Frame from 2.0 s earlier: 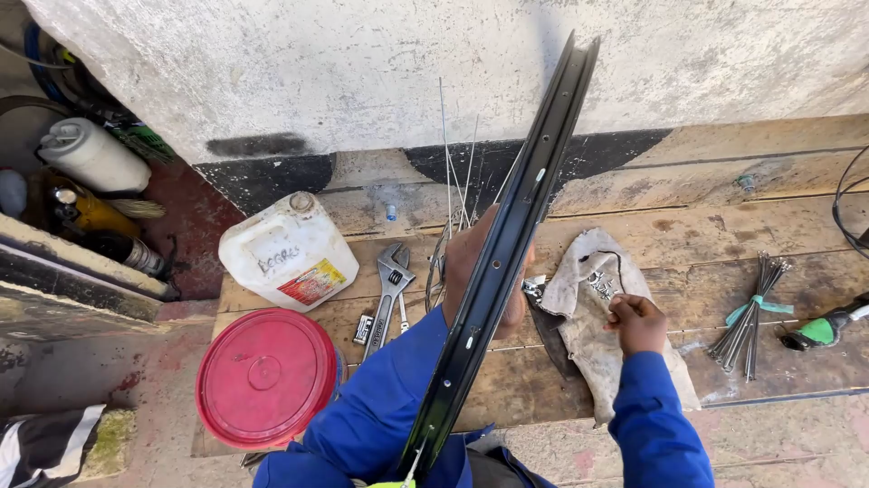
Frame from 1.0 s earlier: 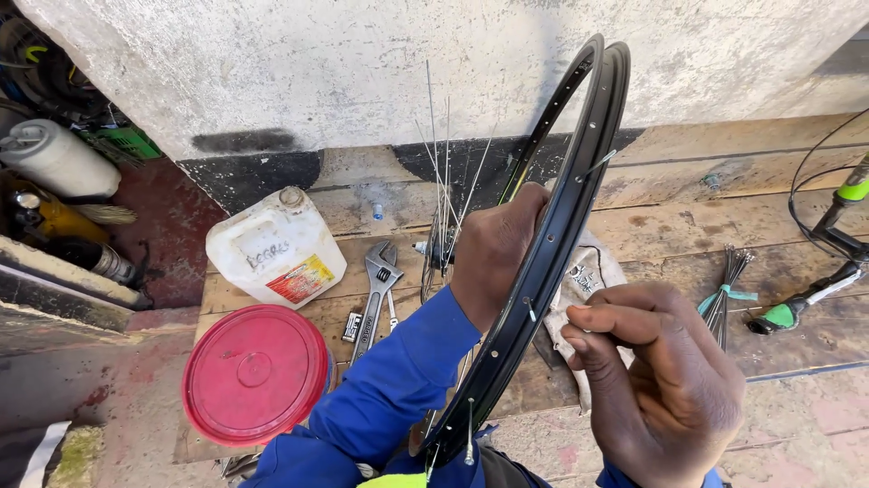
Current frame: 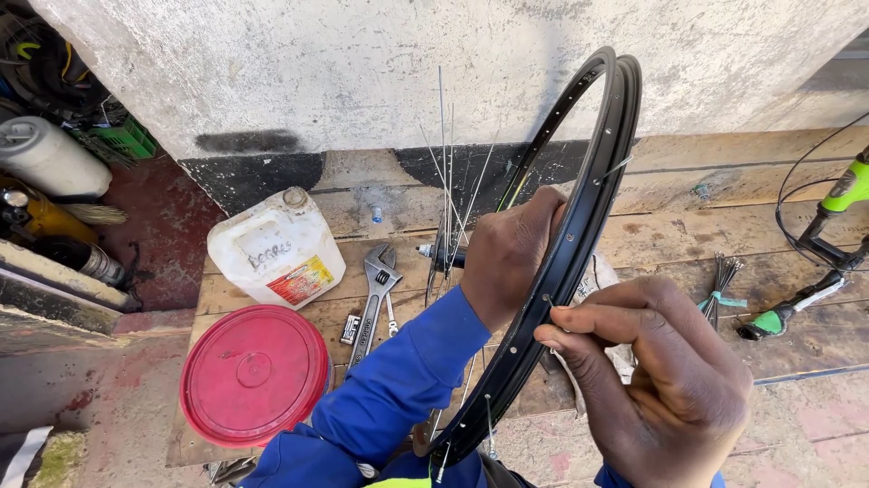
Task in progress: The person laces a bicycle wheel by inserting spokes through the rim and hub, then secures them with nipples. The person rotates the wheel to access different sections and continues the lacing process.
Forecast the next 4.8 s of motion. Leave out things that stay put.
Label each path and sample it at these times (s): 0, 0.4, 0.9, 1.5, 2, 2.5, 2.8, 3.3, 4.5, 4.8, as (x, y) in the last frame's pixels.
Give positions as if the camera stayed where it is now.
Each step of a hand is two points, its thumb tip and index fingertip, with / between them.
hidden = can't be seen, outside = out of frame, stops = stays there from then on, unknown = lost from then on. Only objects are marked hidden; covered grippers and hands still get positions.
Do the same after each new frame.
small silver spoke nipple: (557, 316) (563, 331) (556, 321) (553, 310) (549, 315) (540, 321) (537, 325) (531, 341) (525, 346) (527, 350)
small silver spoke nipple: hidden hidden hidden hidden hidden hidden (697, 217) (624, 164) (619, 170) (620, 182)
left hand: (566, 212)/(559, 223) (564, 208)/(561, 224) (566, 206)/(561, 217) (564, 204)/(560, 216) (564, 211)/(557, 218) (573, 215)/(558, 220) (557, 217)/(559, 226) (562, 230)/(561, 239) (557, 228)/(554, 241) (564, 237)/(559, 243)
right hand: (536, 322)/(562, 320) (521, 313)/(581, 347) (616, 309)/(594, 291) (525, 307)/(569, 323) (497, 314)/(568, 315) (657, 276)/(604, 274) (687, 220)/(687, 191) (619, 171)/(626, 150) (644, 191)/(615, 157) (644, 202)/(635, 172)

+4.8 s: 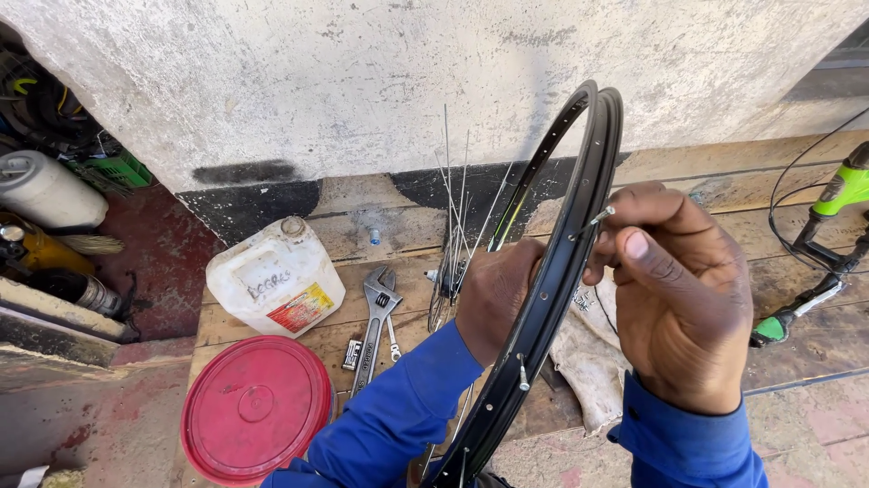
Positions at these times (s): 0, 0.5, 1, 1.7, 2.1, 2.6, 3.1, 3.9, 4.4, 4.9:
black bicycle wheel with hub and spokes: (524, 281) (524, 281) (473, 266) (452, 274) (439, 284) (442, 291) (419, 289) stops
small silver spoke nipple: (524, 382) (522, 381) (372, 397) (326, 451) outside outside outside outside outside outside
small silver spoke nipple: (607, 211) (603, 211) (436, 269) (375, 320) (361, 364) (343, 396) (320, 382) (322, 395) stops
left hand: (555, 266)/(551, 272) (551, 262)/(549, 274) (503, 200)/(520, 236) (484, 267)/(488, 290) (478, 305)/(485, 318) (507, 321)/(528, 322) (490, 316)/(512, 301) (497, 319)/(501, 300) (501, 312)/(502, 307) (499, 316)/(498, 309)
right hand: (629, 238)/(619, 208) (670, 260)/(637, 249) (558, 278)/(552, 270) (513, 336)/(517, 316) (494, 376)/(497, 369) (568, 300)/(568, 290) (511, 354)/(533, 296) (517, 325)/(516, 318) (491, 338)/(493, 329) (487, 340)/(491, 328)

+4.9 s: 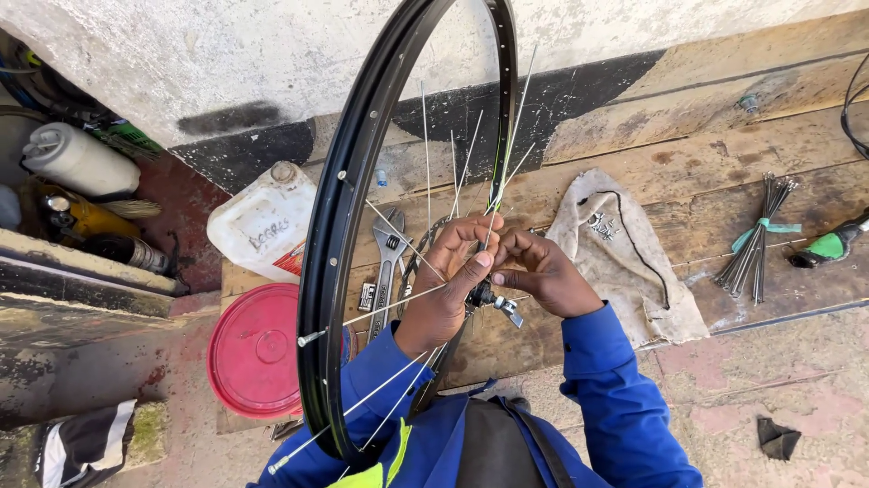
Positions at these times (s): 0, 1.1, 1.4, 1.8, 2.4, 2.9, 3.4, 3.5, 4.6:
black bicycle wheel with hub and spokes: (410, 230) (406, 230) (407, 230) (416, 230) (422, 231) (448, 240) (502, 248) (496, 231) (503, 210)
small silver spoke nipple: (306, 340) (304, 345) (310, 348) (327, 345) (347, 339) (372, 348) hidden hidden hidden
left hand: (489, 253)/(490, 246) (485, 257)/(491, 250) (483, 259)/(486, 253) (491, 263)/(492, 238) (504, 266)/(528, 258) (427, 319)/(469, 246) (446, 365)/(491, 199) (418, 347)/(456, 200) (464, 270)/(495, 143)
right hand: (488, 279)/(493, 266) (524, 223)/(513, 225) (500, 239)/(501, 229) (493, 252)/(492, 248) (499, 259)/(506, 217) (537, 254)/(539, 250) (557, 223)/(573, 201) (565, 207)/(574, 205) (543, 226)/(556, 217)

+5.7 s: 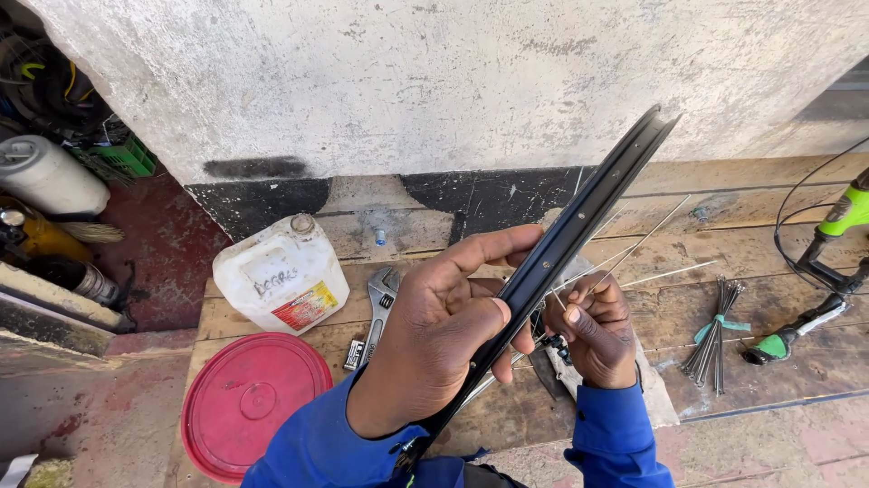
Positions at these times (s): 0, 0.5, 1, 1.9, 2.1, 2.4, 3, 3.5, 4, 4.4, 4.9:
left hand: (506, 311)/(541, 236) (512, 311)/(545, 238) (518, 317)/(549, 242) (517, 309)/(548, 237) (516, 305)/(548, 237) (514, 309)/(544, 241) (517, 320)/(549, 250) (498, 318)/(538, 251) (526, 284)/(539, 231) (545, 252)/(545, 281) (551, 239)/(549, 276)
right hand: (569, 309)/(576, 304) (571, 307)/(575, 299) (568, 308)/(573, 298) (563, 302)/(546, 290) (564, 303)/(552, 295) (561, 307)/(549, 298) (562, 310)/(545, 299) (549, 288)/(537, 281) (543, 285)/(531, 283) (532, 293)/(520, 281) (580, 331)/(587, 324)

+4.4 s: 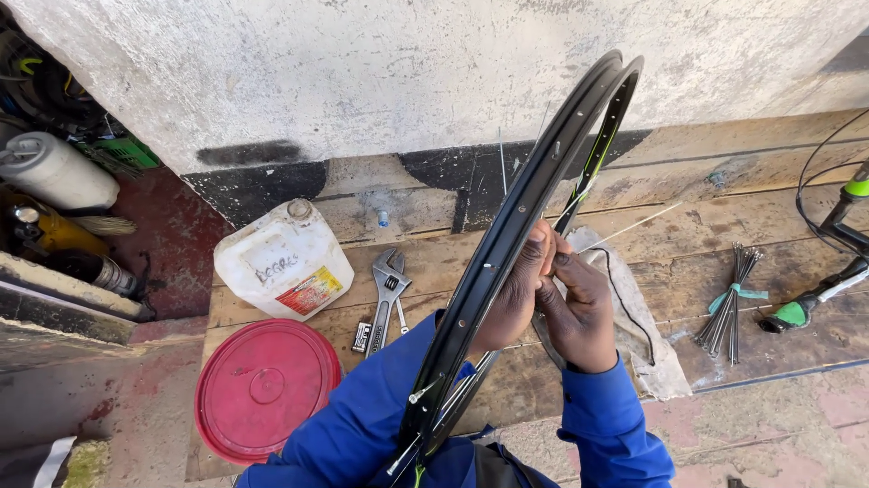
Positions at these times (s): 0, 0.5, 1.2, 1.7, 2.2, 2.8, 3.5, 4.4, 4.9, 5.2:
black bicycle wheel with hub and spokes: (516, 264) (519, 260) (533, 268) (536, 257) (538, 254) (532, 261) (531, 269) (557, 282) (572, 297) (566, 293)
small silver spoke nipple: hidden hidden hidden hidden hidden hidden hidden (651, 325) (612, 328) (604, 312)
beige cloth rag: (631, 325) (631, 325) (631, 325) (646, 307) (647, 309) (613, 423) stops
left hand: (544, 230)/(546, 259) (550, 216)/(550, 255) (545, 227)/(532, 267) (544, 211)/(534, 255) (546, 212)/(538, 250) (549, 229)/(542, 265) (550, 229)/(545, 263) (595, 255)/(607, 236) (627, 313)/(613, 256) (615, 285)/(615, 244)
right hand: (533, 273)/(521, 260) (586, 308)/(593, 301) (604, 302)/(607, 301) (551, 322)/(556, 309) (542, 359)/(544, 347) (586, 311)/(592, 310) (577, 311)/(581, 312) (658, 336)/(656, 330) (611, 334)/(622, 318) (607, 319)/(614, 310)

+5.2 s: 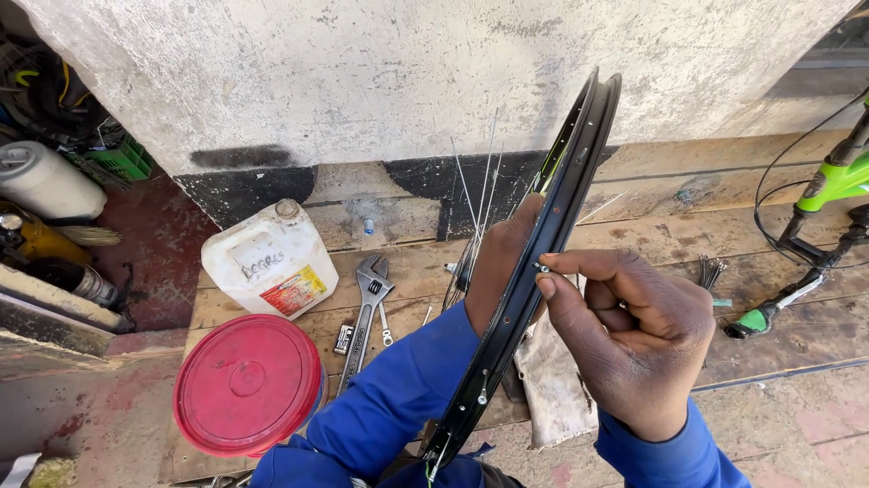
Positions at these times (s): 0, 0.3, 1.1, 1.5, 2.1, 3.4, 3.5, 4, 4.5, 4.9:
left hand: (560, 255)/(566, 226) (549, 193)/(523, 244) (546, 197)/(526, 244) (546, 191)/(522, 242) (545, 191)/(522, 242) (558, 219)/(547, 228) (578, 240)/(549, 231) (571, 235)/(550, 229) stops

